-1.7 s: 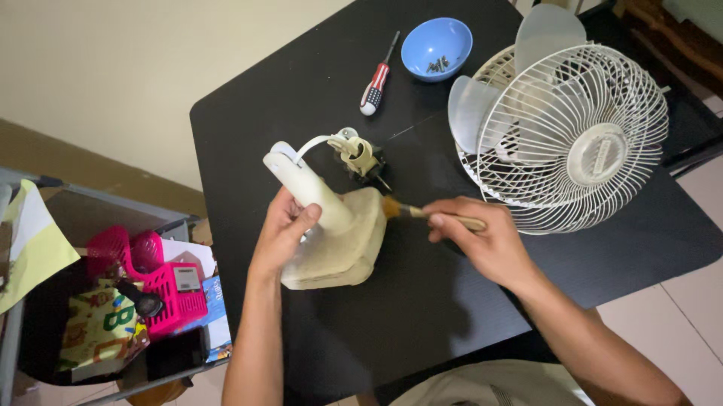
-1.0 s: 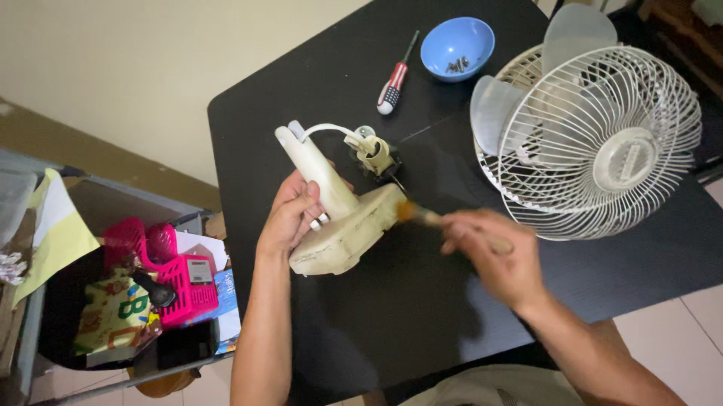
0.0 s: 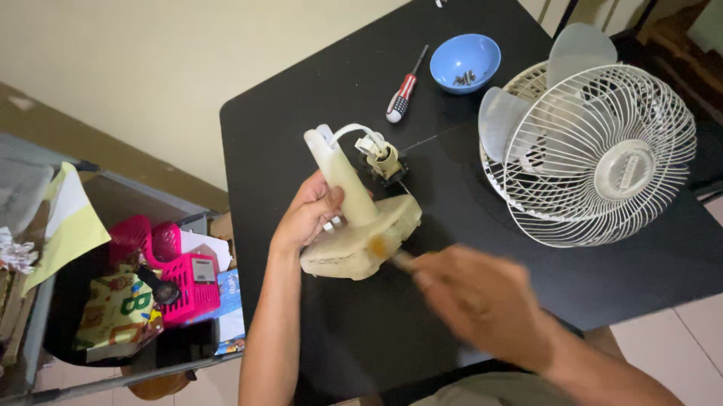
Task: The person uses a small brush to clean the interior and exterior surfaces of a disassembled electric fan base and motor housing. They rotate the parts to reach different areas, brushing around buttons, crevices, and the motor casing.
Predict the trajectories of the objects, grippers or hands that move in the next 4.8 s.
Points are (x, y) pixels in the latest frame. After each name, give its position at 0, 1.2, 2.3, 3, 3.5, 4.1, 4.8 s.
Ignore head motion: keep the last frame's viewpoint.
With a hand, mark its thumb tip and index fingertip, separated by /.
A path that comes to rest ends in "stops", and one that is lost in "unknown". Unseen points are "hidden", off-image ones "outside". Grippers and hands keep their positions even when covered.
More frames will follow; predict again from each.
small wooden-handled paintbrush: (413, 267) (463, 228) (457, 224) (451, 233) (467, 228) (443, 288) (453, 237)
cream plastic fan base with neck and buttons: (359, 223) (364, 223) (407, 226) (415, 226) stops
left hand: (341, 187)/(357, 169) (339, 186)/(355, 170) (419, 212)/(397, 193) (398, 225)/(392, 197) (387, 221)/(393, 203) (385, 220)/(387, 201) (394, 225)/(387, 201)
right hand: (428, 277)/(421, 261) (468, 235)/(463, 222) (457, 221)/(450, 210) (457, 251)/(452, 236) (461, 237)/(462, 230) (458, 296)/(458, 294) (461, 252)/(465, 239)

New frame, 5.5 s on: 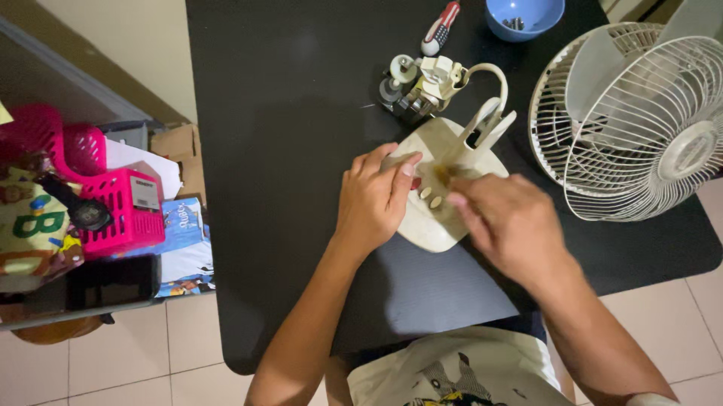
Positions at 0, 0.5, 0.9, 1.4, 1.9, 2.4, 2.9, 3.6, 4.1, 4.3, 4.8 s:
small wooden-handled paintbrush: (452, 183) (450, 245) (467, 267) (547, 207) (499, 191) (543, 163) (461, 193) (474, 213) (435, 212) (439, 182) (440, 178)
cream plastic fan base with neck and buttons: (445, 176) (450, 180) (451, 181) (467, 190) (461, 181) (462, 179) (459, 186) (445, 183) (438, 178) (428, 183) (435, 177)
left hand: (406, 167)/(416, 153) (419, 181)/(418, 154) (417, 184)/(415, 154) (454, 171)/(438, 117) (458, 152)/(451, 105) (455, 150)/(452, 102) (476, 139)/(471, 95) (393, 212)/(387, 154) (394, 214)/(383, 155) stops
right hand: (443, 201)/(454, 198) (462, 272)/(463, 263) (480, 283)/(479, 274) (545, 220)/(546, 202) (503, 206)/(507, 198) (535, 184)/(531, 176) (467, 185)/(460, 176) (489, 218)/(477, 219) (435, 192)/(436, 200) (438, 176)/(438, 182) (438, 180)/(440, 180)

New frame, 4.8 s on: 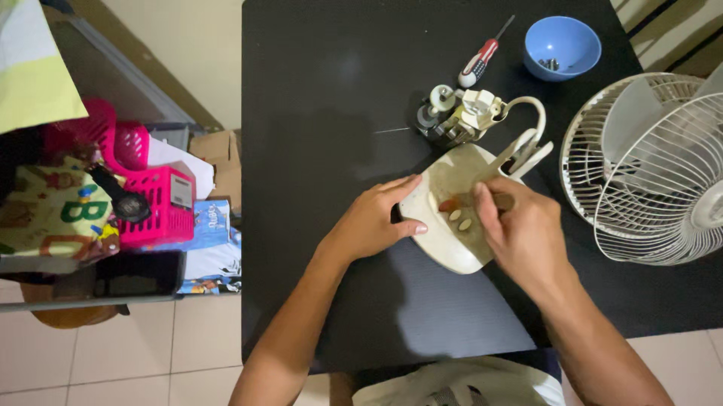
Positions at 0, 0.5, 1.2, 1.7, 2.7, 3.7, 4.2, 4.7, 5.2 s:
small wooden-handled paintbrush: (474, 201) (447, 202) (488, 265) (511, 291) (508, 185) (546, 209) (521, 176) (509, 242) (575, 214)
cream plastic fan base with neck and buttons: (465, 201) (477, 186) (485, 201) (541, 204) (465, 200) (478, 207) (459, 218) (454, 219) (452, 224)
left hand: (423, 230)/(417, 176) (423, 231)/(417, 177) (420, 238)/(420, 174) (469, 226)/(472, 162) (423, 212)/(443, 187) (437, 192)/(459, 162) (456, 206)/(458, 173) (455, 208)/(463, 171) (460, 214)/(459, 175)
right hand: (473, 202)/(473, 203) (448, 217)/(451, 215) (495, 283)/(494, 273) (536, 307)/(531, 298) (509, 208)/(509, 193) (547, 226)/(545, 207) (509, 190)/(508, 168) (515, 262)/(513, 242) (573, 210)/(560, 200)

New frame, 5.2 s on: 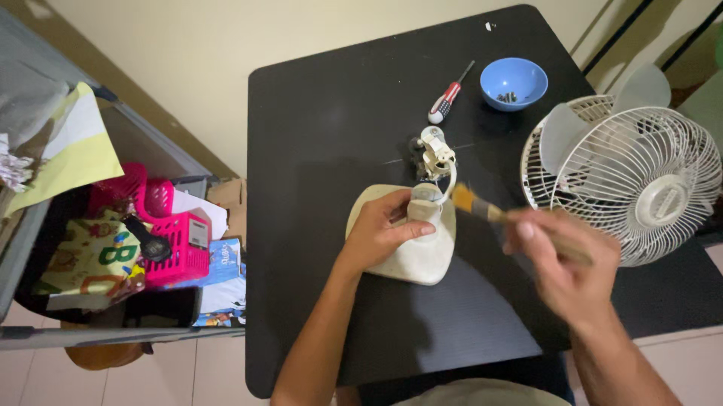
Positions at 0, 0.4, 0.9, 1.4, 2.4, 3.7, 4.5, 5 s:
small wooden-handled paintbrush: (515, 223) (422, 169) (422, 233) (438, 199) (465, 146) (487, 193) (517, 159) (514, 163)
cream plastic fan base with neck and buttons: (413, 239) (411, 243) (418, 222) (420, 243) stops
grey fan motor with cream plastic fittings: (432, 156) (432, 156) (432, 156) (432, 156) (430, 125) (430, 130) (436, 140) (424, 127)
left hand: (430, 231)/(430, 198) (430, 232)/(427, 197) (423, 232)/(425, 196) (430, 144)/(402, 133) (414, 123)/(410, 106) (413, 131)/(415, 94) (419, 134)/(423, 97) (404, 126)/(406, 94)
right hand: (512, 220)/(503, 213) (392, 173)/(418, 181) (420, 269)/(414, 250) (477, 184)/(478, 164) (448, 167)/(444, 148) (500, 194)/(480, 182) (523, 155)/(502, 153) (510, 170)/(492, 165)

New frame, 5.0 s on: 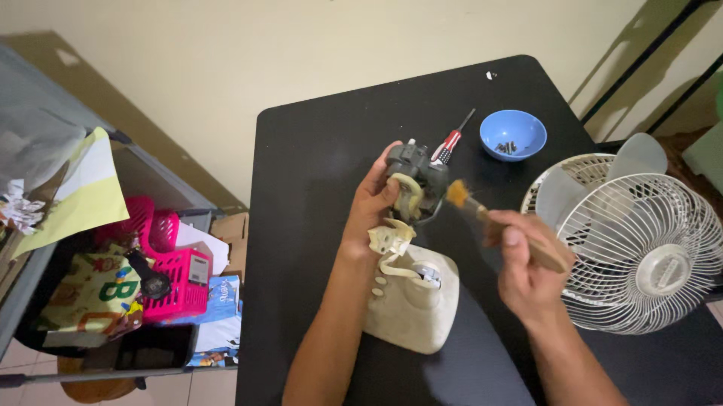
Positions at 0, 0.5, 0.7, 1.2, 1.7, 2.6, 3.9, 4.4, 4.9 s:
small wooden-handled paintbrush: (504, 226) (466, 242) (458, 259) (469, 254) (500, 236) (465, 259) (448, 267) (471, 267) (455, 272)
grey fan motor with cream plastic fittings: (416, 184) (418, 193) (415, 191) (409, 186) (400, 179) (368, 174) (388, 184) stops
left hand: (395, 184)/(399, 150) (402, 192)/(405, 156) (406, 193)/(404, 156) (404, 195)/(397, 152) (401, 187)/(387, 146) (351, 168)/(352, 153) (413, 197)/(383, 147) (402, 192)/(384, 146) (373, 177)/(370, 142)
right hand: (500, 233)/(483, 226) (468, 244)/(460, 234) (467, 249)/(454, 243) (474, 252)/(465, 244) (507, 244)/(485, 235) (461, 275)/(452, 262) (453, 275)/(445, 262) (467, 270)/(462, 259) (467, 275)/(455, 267)

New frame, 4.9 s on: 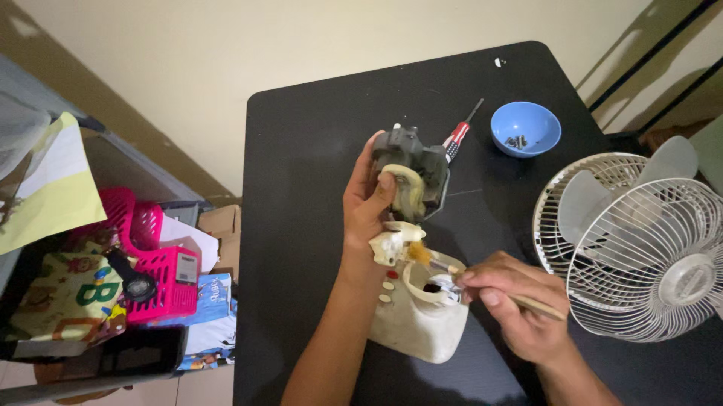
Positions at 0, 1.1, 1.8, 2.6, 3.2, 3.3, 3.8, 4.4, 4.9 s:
small wooden-handled paintbrush: (479, 281) (490, 276) (491, 286) (512, 258) (498, 260) (515, 261) (485, 261) (472, 263) (519, 230)
grey fan motor with cream plastic fittings: (410, 180) (436, 193) (427, 191) (435, 192) (444, 190) (441, 190) (438, 190) (431, 184) (424, 184)
left hand: (389, 173)/(383, 132) (419, 196)/(416, 148) (390, 183)/(409, 153) (395, 175)/(428, 167) (409, 175)/(443, 164) (407, 176)/(444, 164) (407, 192)/(441, 171) (388, 189)/(443, 170) (398, 196)/(432, 173)
right hand: (493, 285)/(479, 274) (495, 284)/(489, 272) (507, 290)/(491, 276) (513, 263)/(503, 254) (506, 260)/(500, 251) (515, 265)/(500, 255) (501, 263)/(489, 251) (482, 257)/(477, 249) (508, 240)/(498, 236)

